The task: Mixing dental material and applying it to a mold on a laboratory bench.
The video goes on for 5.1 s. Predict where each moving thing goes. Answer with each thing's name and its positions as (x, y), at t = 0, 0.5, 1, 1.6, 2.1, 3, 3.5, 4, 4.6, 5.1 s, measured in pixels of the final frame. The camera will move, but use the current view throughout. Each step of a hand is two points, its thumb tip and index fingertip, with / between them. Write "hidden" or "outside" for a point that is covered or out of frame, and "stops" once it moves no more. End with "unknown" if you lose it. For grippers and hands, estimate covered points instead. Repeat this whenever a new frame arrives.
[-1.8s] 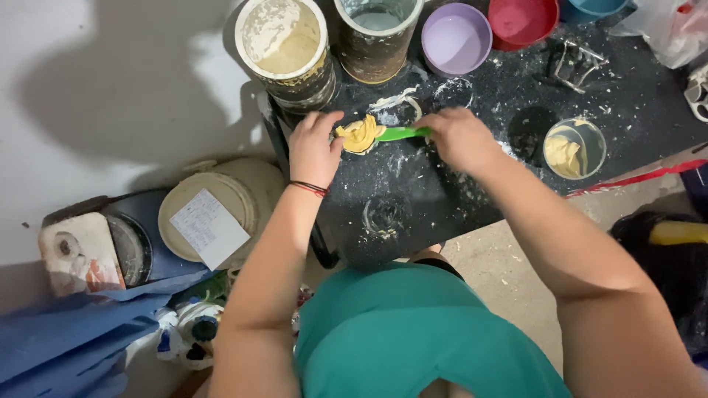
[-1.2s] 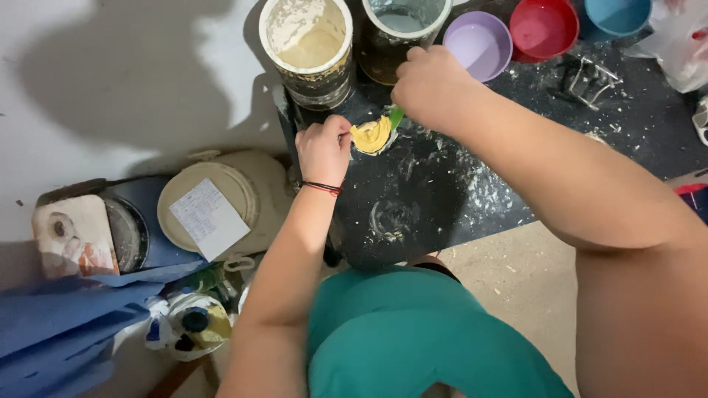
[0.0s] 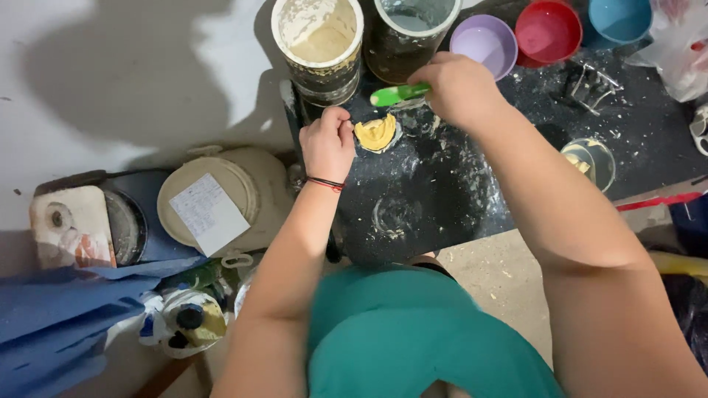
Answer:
green plastic spatula: (405, 93) (386, 101) (408, 103) (415, 106) (415, 129) (578, 152) (623, 173) (617, 184) (520, 131) (375, 108)
clear mixing cup of yellow paste: (587, 165) (587, 165) (587, 165) (587, 165) (587, 165) (587, 165) (592, 165) (580, 167) (578, 182) (578, 182)
left hand: (343, 125)/(345, 119) (344, 127)/(344, 119) (343, 126)/(345, 117) (345, 129)/(347, 118) (351, 129)/(349, 120) (351, 123)/(352, 112) (567, 206)/(597, 135) (569, 200)/(587, 130) (470, 201)/(467, 176) (389, 209)/(383, 196)
right hand: (438, 90)/(411, 81) (410, 90)/(391, 88) (428, 91)/(413, 93) (433, 105)/(425, 98) (432, 143)/(426, 129) (596, 181)/(596, 170) (650, 181)/(649, 171) (635, 185)/(639, 179) (545, 133)/(538, 124) (393, 101)/(385, 93)

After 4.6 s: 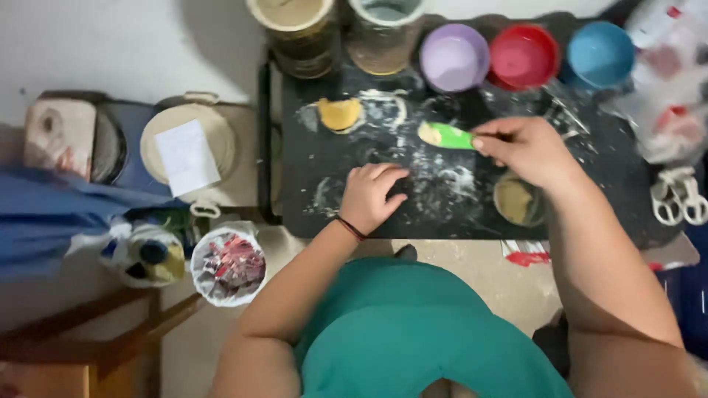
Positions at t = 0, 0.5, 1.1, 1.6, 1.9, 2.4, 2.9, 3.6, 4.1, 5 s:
green plastic spatula: (456, 137) (340, 87) (336, 93) (324, 89) hidden hidden hidden (298, 84) (338, 89) (339, 94)
left hand: (405, 197)/(407, 172) (326, 184)/(323, 169) (303, 180)/(298, 167) (300, 176)/(295, 170) (298, 175)/(298, 174) (299, 175)/(298, 177) (299, 175)/(297, 178) (299, 174)/(298, 180) (300, 177)/(298, 177) (303, 179)/(300, 178)
right hand: (475, 144)/(474, 135) (357, 83)/(353, 74) (357, 89)/(353, 82) (347, 80)/(346, 77) (329, 95)/(325, 93) (312, 94)/(311, 97) (306, 100)/(306, 102) (328, 76)/(316, 73) (360, 80)/(358, 76) (359, 88)/(354, 79)

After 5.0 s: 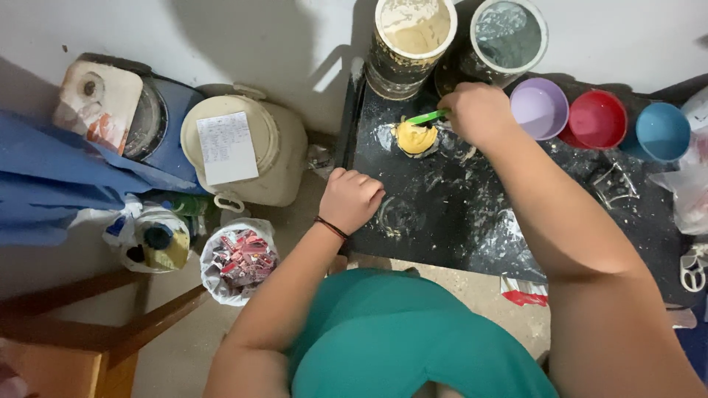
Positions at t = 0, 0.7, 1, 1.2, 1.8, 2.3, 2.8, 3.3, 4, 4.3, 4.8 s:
green plastic spatula: (427, 117) (454, 126) (459, 139) (458, 154) (652, 287) (632, 276) (538, 298) (451, 278) (318, 253) (347, 232) (347, 263)
clear mixing cup of yellow paste: (575, 250) (575, 250) (575, 250) (575, 250) (575, 250) (561, 250) (512, 285) (441, 283) (310, 253) (323, 245) (334, 233)
left hand: (379, 192)/(377, 191) (380, 192)/(378, 191) (381, 193)/(379, 192) (382, 192)/(380, 192) (514, 246)/(518, 242) (545, 247)/(539, 222) (494, 265)/(502, 247) (408, 256)/(430, 241) (288, 231)/(312, 207) (326, 234)/(322, 203) (281, 223)/(323, 186)
right hand: (450, 116)/(445, 107) (473, 130)/(469, 121) (478, 149)/(475, 140) (475, 161)/(472, 154) (650, 301)/(643, 300) (632, 284)/(612, 281) (555, 301)/(557, 297) (480, 279)/(471, 270) (350, 268)/(339, 255) (380, 246)/(370, 235) (361, 275)/(354, 273)

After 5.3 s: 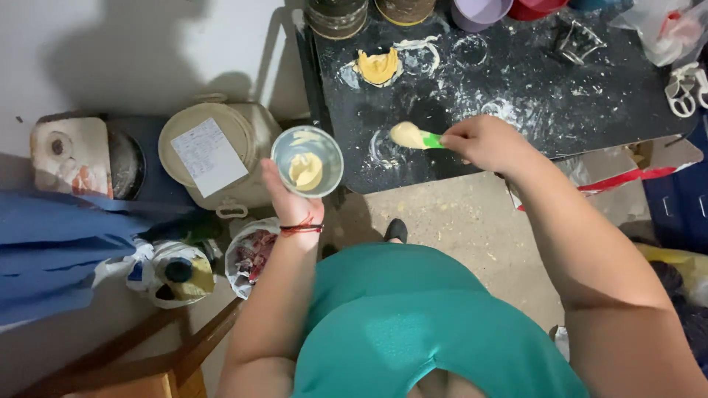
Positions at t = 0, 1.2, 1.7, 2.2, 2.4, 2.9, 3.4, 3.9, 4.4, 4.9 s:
green plastic spatula: (428, 139) (412, 149) (423, 151) (405, 151) (420, 164) (479, 182) (598, 120) (567, 108) stops
clear mixing cup of yellow paste: (306, 161) (330, 176) (330, 173) (369, 154) (375, 155) (438, 162) (560, 118) (556, 106) stops
metal dental articulator: (579, 42) (579, 42) (579, 42) (579, 42) (579, 42) (579, 42) (579, 42) (579, 42) (571, 50) (617, 80)
left hand: (264, 163)/(283, 143) (290, 167)/(310, 150) (291, 162)/(310, 146) (332, 135)/(350, 127) (337, 134)/(359, 132) (412, 137)/(419, 131) (529, 111)/(523, 102) (522, 132)/(508, 113) (523, 94)/(516, 73) (589, 95)/(585, 66)
right hand: (443, 140)/(443, 142) (434, 157)/(426, 145) (435, 159)/(432, 152) (423, 167)/(418, 149) (445, 171)/(432, 164) (502, 192)/(493, 195) (612, 128)/(595, 132) (600, 102)/(594, 85) (574, 50)/(571, 56) (623, 70)/(620, 60)

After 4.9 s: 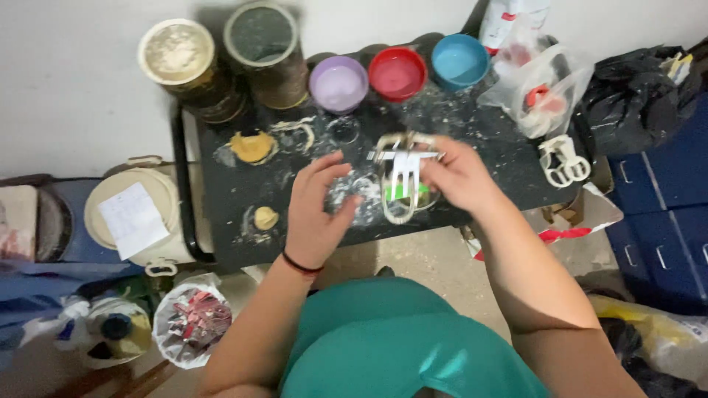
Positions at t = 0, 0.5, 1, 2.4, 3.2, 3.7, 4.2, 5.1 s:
metal dental articulator: (402, 175) (198, 277) (173, 281) (247, 201) (259, 201) stops
clear plastic bag with red items: (535, 94) (535, 94) (535, 94) (535, 94) (535, 94) (535, 94) (535, 94) (542, 112)
left hand: (357, 194)/(346, 169) (184, 281)/(180, 283) (147, 253)/(140, 255) (233, 181)/(229, 179) (247, 188)/(242, 188) (231, 204)/(223, 187) (321, 190)/(314, 171) (535, 134)/(554, 93)
right hand: (418, 163)/(416, 153) (228, 260)/(231, 253) (201, 257)/(208, 257) (266, 196)/(266, 177) (272, 200)/(273, 177) (297, 204)/(291, 164) (568, 148)/(567, 142) (566, 110)/(561, 108)

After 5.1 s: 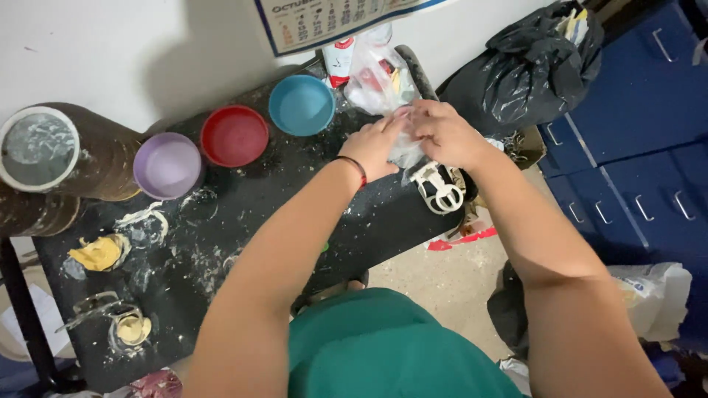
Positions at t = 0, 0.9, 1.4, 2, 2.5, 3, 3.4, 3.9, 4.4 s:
clear plastic bag with red items: (405, 138) (397, 162) stops
small clear plastic bag: (378, 83) (381, 90) (398, 106) (397, 104) (384, 94) stops
pale blue dental cast with pink wax: hidden (375, 81) (377, 84) (380, 87) (359, 110) (248, 272) outside outside outside
pale blue and yellow dental cast: hidden (393, 102) (397, 103) (468, 104) (417, 159) (254, 308) outside outside outside
left hand: (395, 170)/(404, 122) (370, 114)/(369, 123) (376, 88)/(376, 83) (391, 104)/(382, 76) (345, 101)/(353, 86) (236, 307)/(226, 267) outside outside outside
right hand: (417, 141)/(413, 139) (396, 76)/(392, 68) (404, 100)/(399, 79) (485, 96)/(484, 89) (420, 176)/(433, 127) (256, 316)/(260, 268) outside outside outside

